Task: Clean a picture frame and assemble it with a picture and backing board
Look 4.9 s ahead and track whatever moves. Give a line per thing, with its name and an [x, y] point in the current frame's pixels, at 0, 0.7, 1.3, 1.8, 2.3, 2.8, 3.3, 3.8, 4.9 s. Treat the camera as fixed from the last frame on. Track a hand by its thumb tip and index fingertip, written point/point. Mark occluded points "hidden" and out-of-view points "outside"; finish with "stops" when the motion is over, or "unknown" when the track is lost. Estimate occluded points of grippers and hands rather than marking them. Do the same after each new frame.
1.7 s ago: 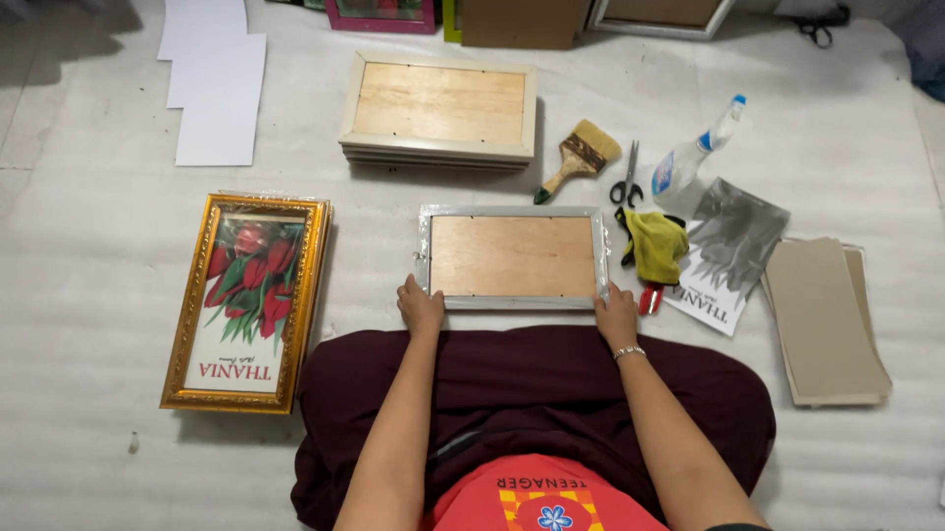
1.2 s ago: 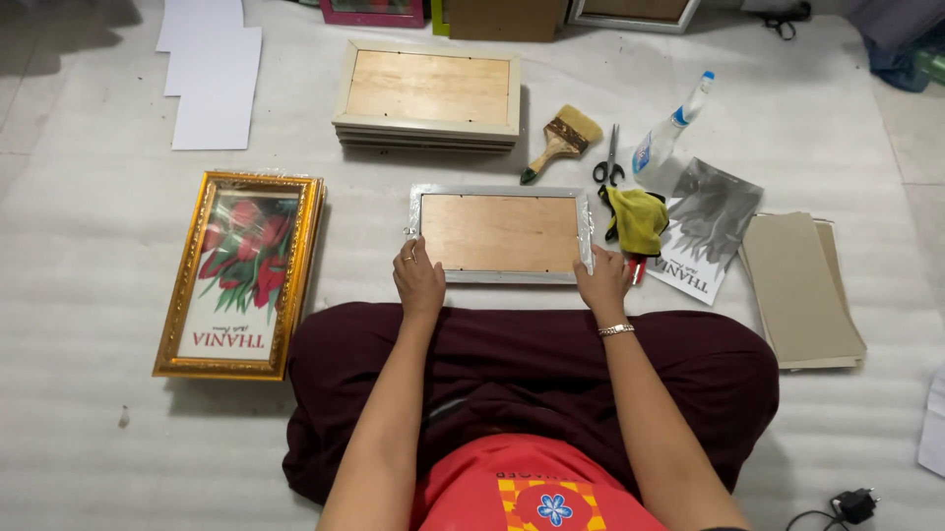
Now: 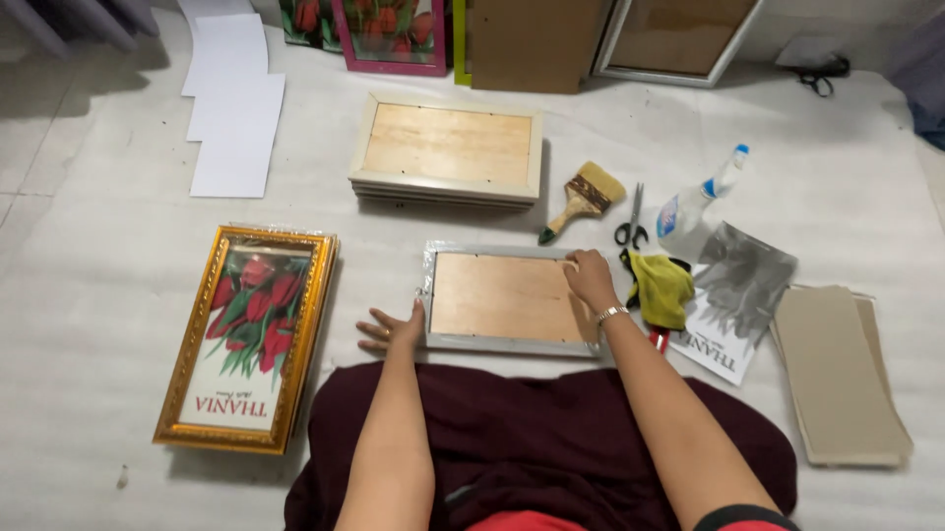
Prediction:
wide paintbrush with green-tipped wooden handle: [585, 198] [600, 180] [617, 319] [626, 353] [616, 263] [623, 249] [578, 343] [437, 332] [431, 243]
left hand: [421, 298]/[372, 312] [431, 308]/[374, 318] [433, 308]/[374, 319] [446, 317]/[375, 321] [446, 317]/[375, 322] [445, 318]/[374, 323] [415, 311]/[373, 325] [404, 313]/[375, 325] [413, 309]/[376, 323]
right hand: [566, 269]/[567, 259] [569, 227]/[582, 215] [607, 328]/[614, 311] [605, 362]/[615, 341] [612, 266]/[626, 249] [622, 247]/[639, 216] [593, 349]/[611, 350] [460, 339]/[473, 330] [461, 252]/[473, 249]

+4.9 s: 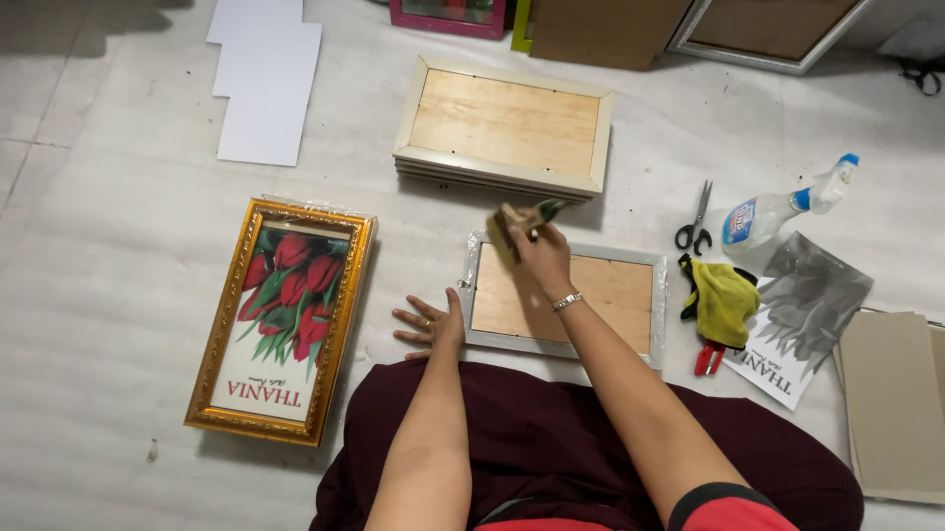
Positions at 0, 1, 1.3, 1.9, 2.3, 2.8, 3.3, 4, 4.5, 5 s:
wide paintbrush with green-tipped wooden handle: [517, 226] [687, 268] [631, 274] [496, 264] [683, 302] [542, 311] [516, 297] [647, 338] [487, 307] [567, 334]
left hand: [449, 288]/[409, 298] [471, 296]/[409, 299] [466, 293]/[410, 299] [447, 289]/[408, 300] stops
right hand: [508, 233]/[519, 231] [685, 279]/[687, 257] [628, 275]/[637, 257] [487, 266]/[493, 243] [674, 299]/[680, 302] [535, 319]/[537, 288] [505, 302]/[516, 280] [652, 354]/[640, 325] [476, 314]/[476, 291] [556, 339]/[558, 318]

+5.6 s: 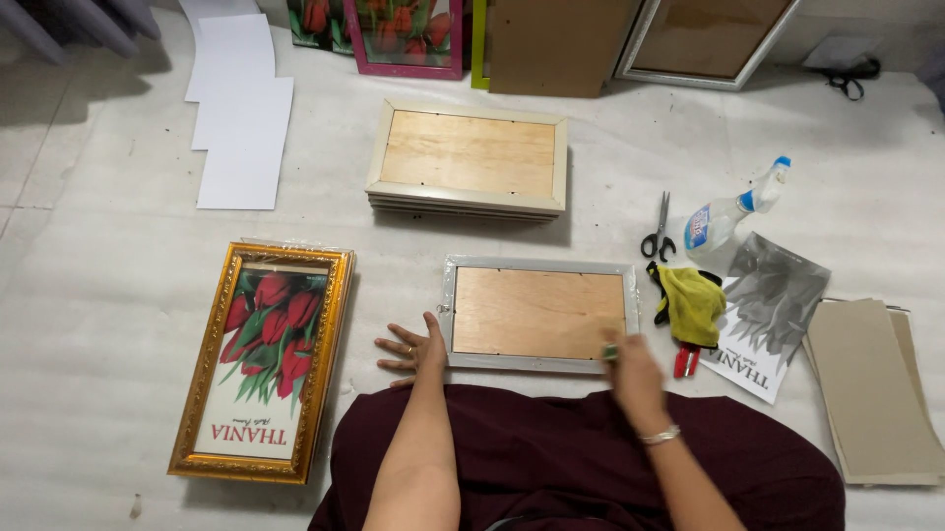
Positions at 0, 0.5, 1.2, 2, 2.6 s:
wide paintbrush with green-tipped wooden handle: [611, 351] [475, 325] [651, 334] [649, 254] [622, 256]
left hand: [426, 312]/[390, 327] [421, 314]/[389, 329] [424, 313]/[389, 329] [444, 313]/[389, 328] [457, 321]/[389, 328]
right hand: [611, 369]/[609, 334] [463, 329]/[468, 308] [650, 328]/[640, 315] [638, 258]/[656, 256] [619, 263]/[635, 259]

